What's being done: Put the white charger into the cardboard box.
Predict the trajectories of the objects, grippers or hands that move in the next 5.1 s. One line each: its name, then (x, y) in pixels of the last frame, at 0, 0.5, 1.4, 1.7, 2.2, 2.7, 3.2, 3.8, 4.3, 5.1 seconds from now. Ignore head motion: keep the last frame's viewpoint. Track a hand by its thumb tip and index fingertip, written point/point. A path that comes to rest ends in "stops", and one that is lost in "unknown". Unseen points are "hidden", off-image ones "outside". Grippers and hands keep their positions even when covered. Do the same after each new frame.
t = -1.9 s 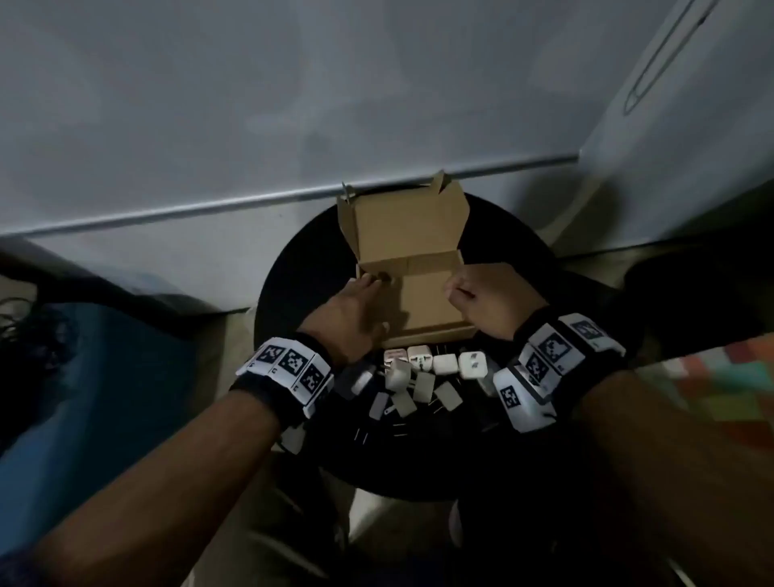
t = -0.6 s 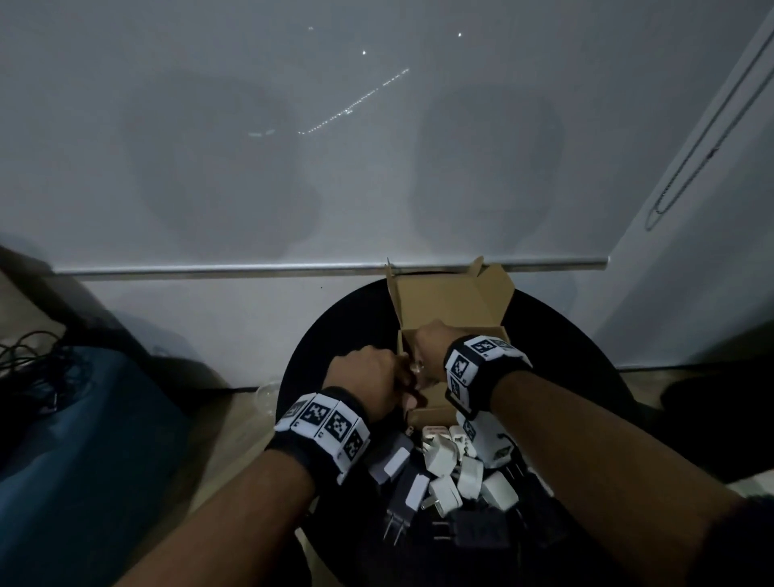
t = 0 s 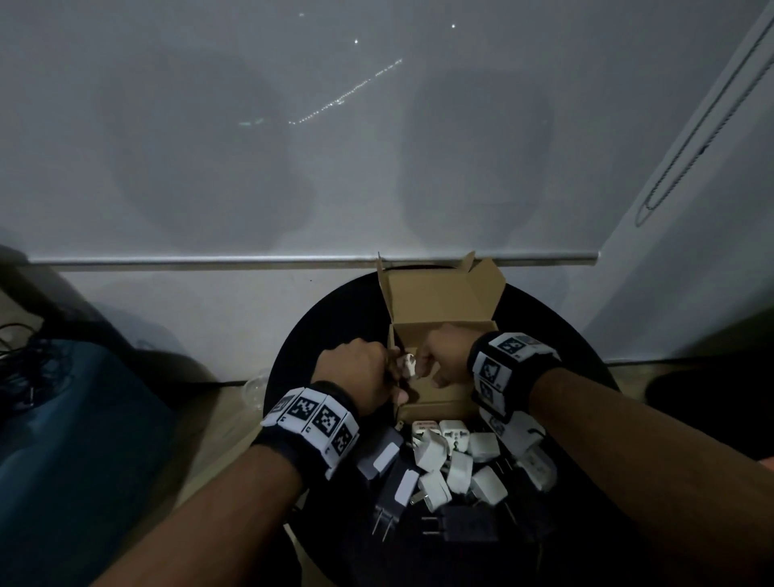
white plug adapter: (408, 364) (404, 348) stops
white plug adapter: (431, 450) (431, 450) (434, 440) (452, 343) (428, 354) (434, 359) (425, 352) stops
white plug adapter with red marking: (424, 430) (424, 430) (424, 430) (424, 430) (424, 430) (424, 430) (424, 430) (418, 441) (416, 432) (455, 365)
left hand: (407, 398)/(393, 367) (403, 398)/(392, 375) (405, 394)/(393, 366) (404, 391)/(390, 366) (409, 396)/(388, 368) (409, 396)/(388, 365) (410, 394)/(389, 364) (407, 393)/(388, 368) (407, 394)/(387, 368) (422, 375)/(414, 355)
right hand: (436, 383)/(423, 374) (438, 376)/(410, 363) (445, 460)/(417, 425) (454, 365)/(448, 337) (433, 359)/(432, 337) (454, 364)/(457, 356) (450, 371)/(438, 357) (416, 448)/(409, 407) (444, 465)/(451, 452) (454, 375)/(450, 348)

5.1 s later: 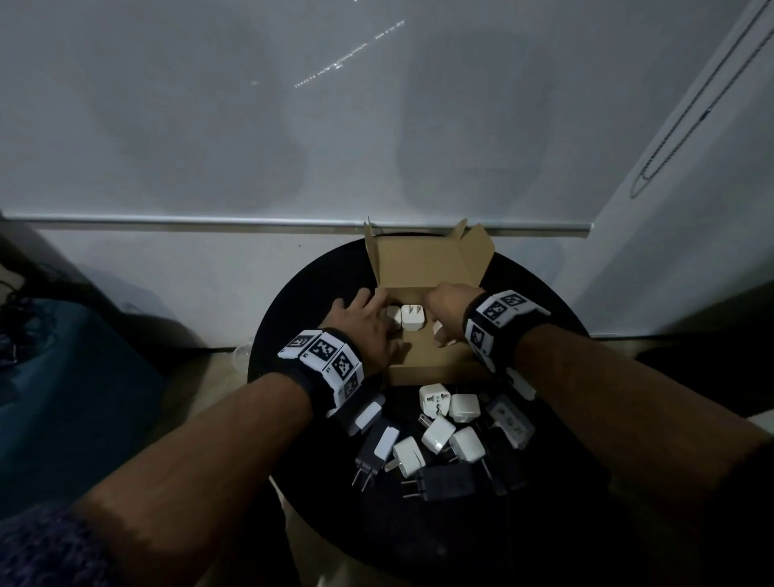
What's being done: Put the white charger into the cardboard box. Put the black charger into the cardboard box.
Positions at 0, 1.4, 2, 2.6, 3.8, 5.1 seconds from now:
white plug adapter with red marking: (440, 330) (433, 315) stops
white plug adapter: (434, 399) (434, 399) (423, 395) (457, 316) stops
dark charger with white label: (362, 413) (362, 413) (362, 413) (362, 413) (362, 413) (343, 420)
left hand: (406, 337)/(399, 319) (406, 332)/(398, 321) (401, 353)/(391, 309) (391, 383)/(382, 317) (389, 382)/(374, 324) (384, 349)/(376, 318)
right hand: (439, 340)/(436, 313) (444, 338)/(442, 352) (421, 402)/(417, 381) (467, 316)/(450, 307) (461, 332)/(464, 302) (337, 436)/(355, 404)

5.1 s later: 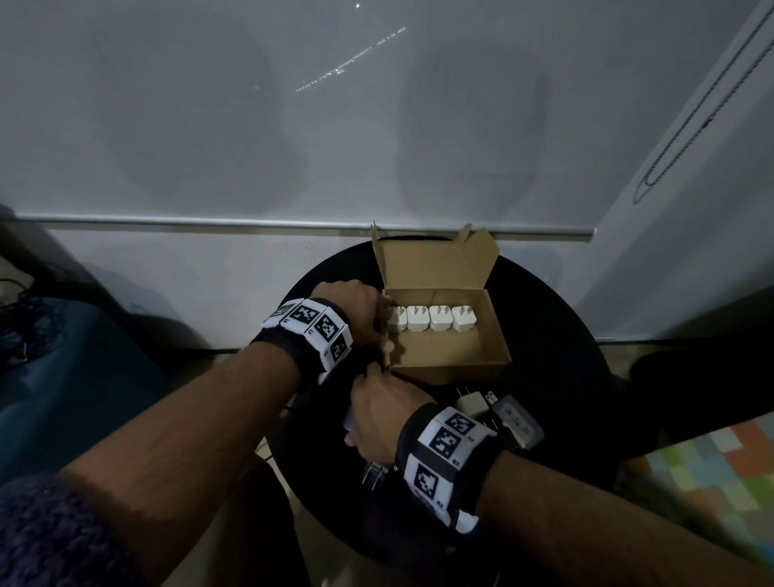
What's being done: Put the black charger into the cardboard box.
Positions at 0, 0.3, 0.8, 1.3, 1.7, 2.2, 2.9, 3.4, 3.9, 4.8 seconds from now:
dark charger with white label: (353, 419) (360, 410) (421, 337) (412, 344) (407, 347) stops
dark charger with white label: (376, 468) (376, 468) (376, 468) (376, 468) (376, 468) (376, 468) (383, 439) (448, 341) (443, 341) (434, 341)
left hand: (393, 349)/(384, 319) (391, 332)/(387, 320) stops
right hand: (347, 434)/(364, 403) (360, 438)/(362, 389) (419, 352)/(416, 315) (416, 365)/(398, 331) (423, 361)/(406, 330) (420, 344)/(404, 321) (392, 443)/(361, 422) (446, 343)/(472, 342) (416, 335)/(437, 346) (434, 342)/(444, 336)

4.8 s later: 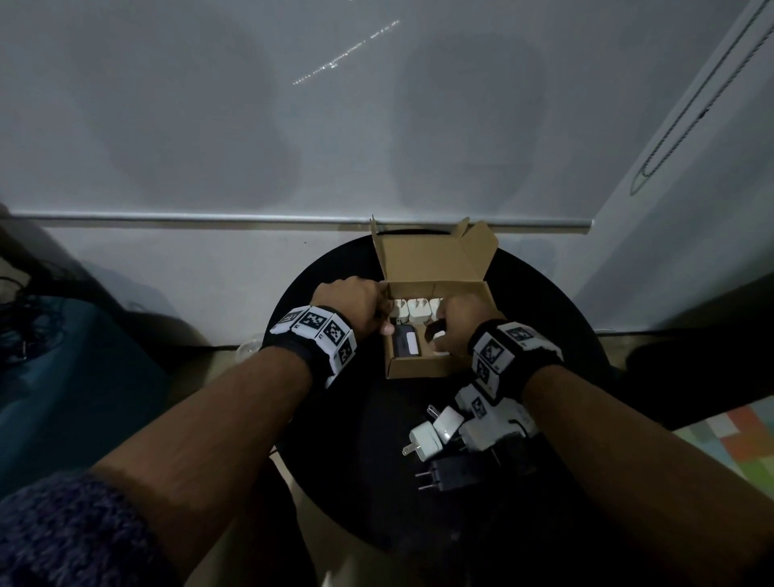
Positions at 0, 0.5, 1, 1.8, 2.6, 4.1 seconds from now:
dark gray charger: (458, 471) (458, 471) (458, 471) (449, 482) (469, 308) (455, 340)
right hand: (435, 334)/(444, 328) (435, 335)/(454, 338) (437, 338)/(451, 340) (464, 503)/(430, 463) (466, 300)/(472, 279) (525, 423)/(504, 384)

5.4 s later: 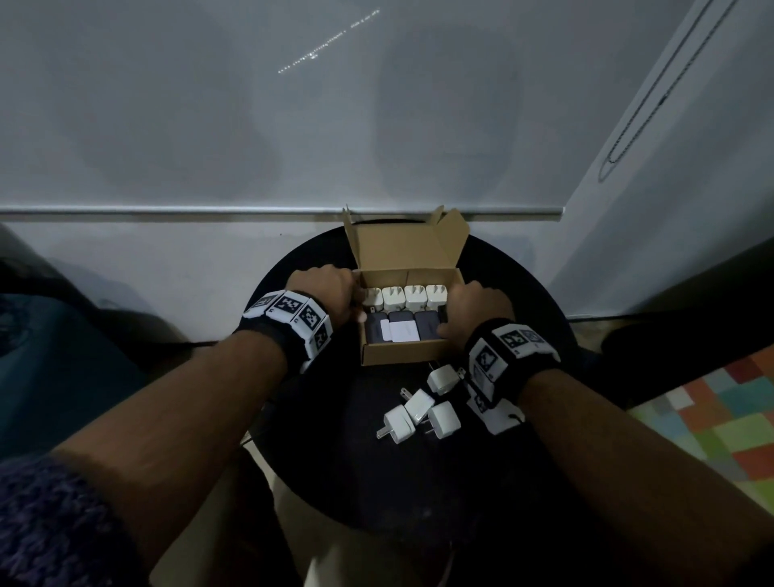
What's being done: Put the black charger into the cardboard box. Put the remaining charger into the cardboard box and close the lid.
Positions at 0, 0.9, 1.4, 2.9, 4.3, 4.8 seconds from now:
white plug adapter: (418, 405) (418, 405) (418, 405) (418, 405) (418, 295) (395, 295)
gray charger with printed face: hidden (481, 389) (441, 302) (379, 322) stops
left hand: (362, 313)/(356, 295) (364, 316)/(358, 298) (365, 316)/(356, 297) (376, 328)/(350, 307) stops
right hand: (443, 325)/(456, 313) (473, 410)/(484, 367) (429, 311)/(434, 274) (437, 419)/(407, 375) (403, 306)/(412, 280) (390, 306)/(398, 286)

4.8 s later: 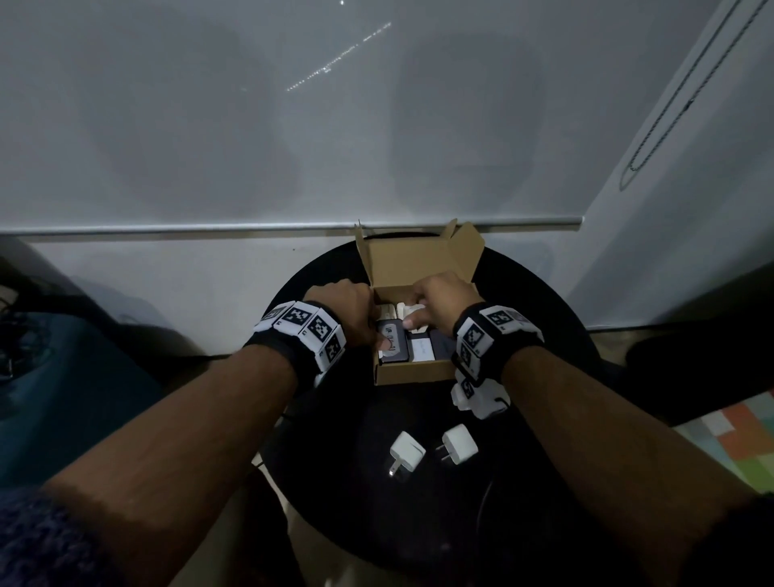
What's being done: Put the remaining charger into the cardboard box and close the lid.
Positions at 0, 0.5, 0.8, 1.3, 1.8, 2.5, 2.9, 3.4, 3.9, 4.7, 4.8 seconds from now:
white plug adapter: (460, 395) (460, 395) (460, 395) (460, 395) (460, 395) (460, 395) (460, 395) (463, 396) (456, 311) stops
white plug adapter: (458, 444) (458, 444) (458, 444) (458, 323) (432, 310) stops
right hand: (403, 324)/(411, 302) (421, 313)/(418, 298) (464, 441)/(434, 414) (458, 337)/(455, 306) (425, 322)/(434, 299) (432, 312)/(438, 302) (467, 347)/(458, 352) (462, 407)/(461, 385) (452, 313)/(452, 294) (432, 328)/(429, 314) (409, 424)/(394, 395)

